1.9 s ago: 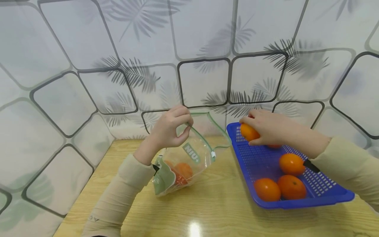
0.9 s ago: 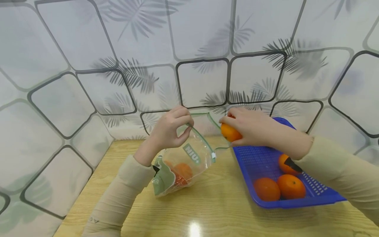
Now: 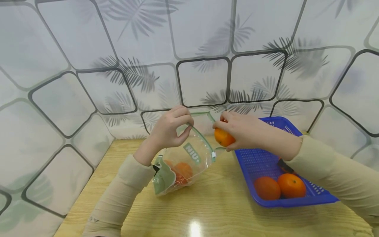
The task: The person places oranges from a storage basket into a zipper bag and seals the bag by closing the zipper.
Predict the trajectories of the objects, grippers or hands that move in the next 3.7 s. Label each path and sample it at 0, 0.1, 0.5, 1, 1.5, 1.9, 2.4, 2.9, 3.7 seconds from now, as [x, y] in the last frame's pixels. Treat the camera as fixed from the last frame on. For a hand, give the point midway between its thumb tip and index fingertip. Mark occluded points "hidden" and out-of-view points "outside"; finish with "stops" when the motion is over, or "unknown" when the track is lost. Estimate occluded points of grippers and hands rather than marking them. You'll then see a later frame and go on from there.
orange: [224, 136] [224, 136] [223, 137] [220, 137] [215, 141] [195, 161] stops
right hand: [220, 140] [219, 140] [218, 141] [216, 142] [215, 142] [217, 142] [218, 141] [221, 140] [233, 137]

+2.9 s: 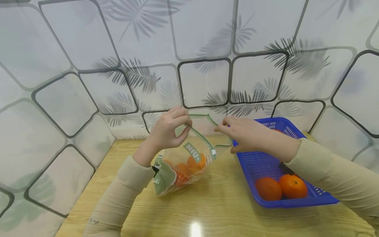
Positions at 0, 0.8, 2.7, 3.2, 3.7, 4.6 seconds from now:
right hand: [223, 141] [235, 138] [260, 135] [265, 136] [268, 137] [270, 138]

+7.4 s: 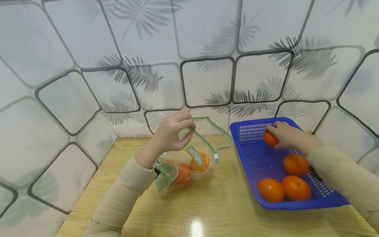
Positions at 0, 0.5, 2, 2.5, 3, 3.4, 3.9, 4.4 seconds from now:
orange: [273, 138] [267, 138] [252, 140] [246, 137] [241, 132] [236, 130] [234, 128] [227, 128]
left hand: [193, 131] [194, 131] [195, 132] [195, 131] [195, 128] [194, 124] stops
right hand: [270, 139] [264, 140] [248, 143] [243, 141] [237, 136] [233, 134] [231, 133] [224, 133]

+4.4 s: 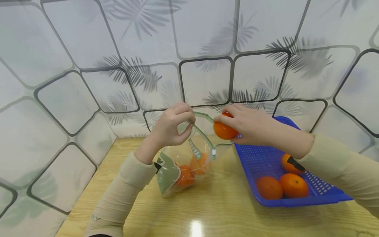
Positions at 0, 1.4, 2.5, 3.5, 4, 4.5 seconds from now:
orange: [226, 127] [213, 129] [210, 155] stops
right hand: [223, 132] [211, 132] [206, 133] [217, 133] [224, 134] [232, 136]

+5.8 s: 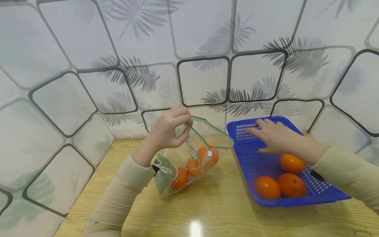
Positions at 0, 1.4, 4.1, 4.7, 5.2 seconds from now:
orange: [292, 163] [292, 163] [287, 161] [280, 152] [275, 146]
right hand: [251, 142] [268, 150] [281, 158] [277, 153] [272, 149]

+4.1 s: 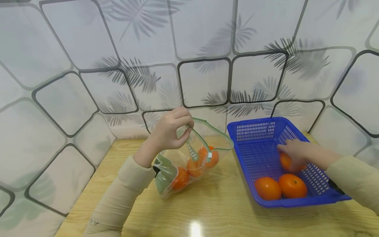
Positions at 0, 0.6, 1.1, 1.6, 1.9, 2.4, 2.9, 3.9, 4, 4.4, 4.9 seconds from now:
orange: [291, 162] [285, 154] [280, 148] [274, 145] [270, 144] [263, 141] [256, 135] [236, 131] [233, 131] [224, 131] [217, 132]
right hand: [284, 159] [279, 154] [275, 150] [268, 146] [264, 145] [257, 142] [251, 136] [231, 133] [229, 133] [220, 133] [213, 135]

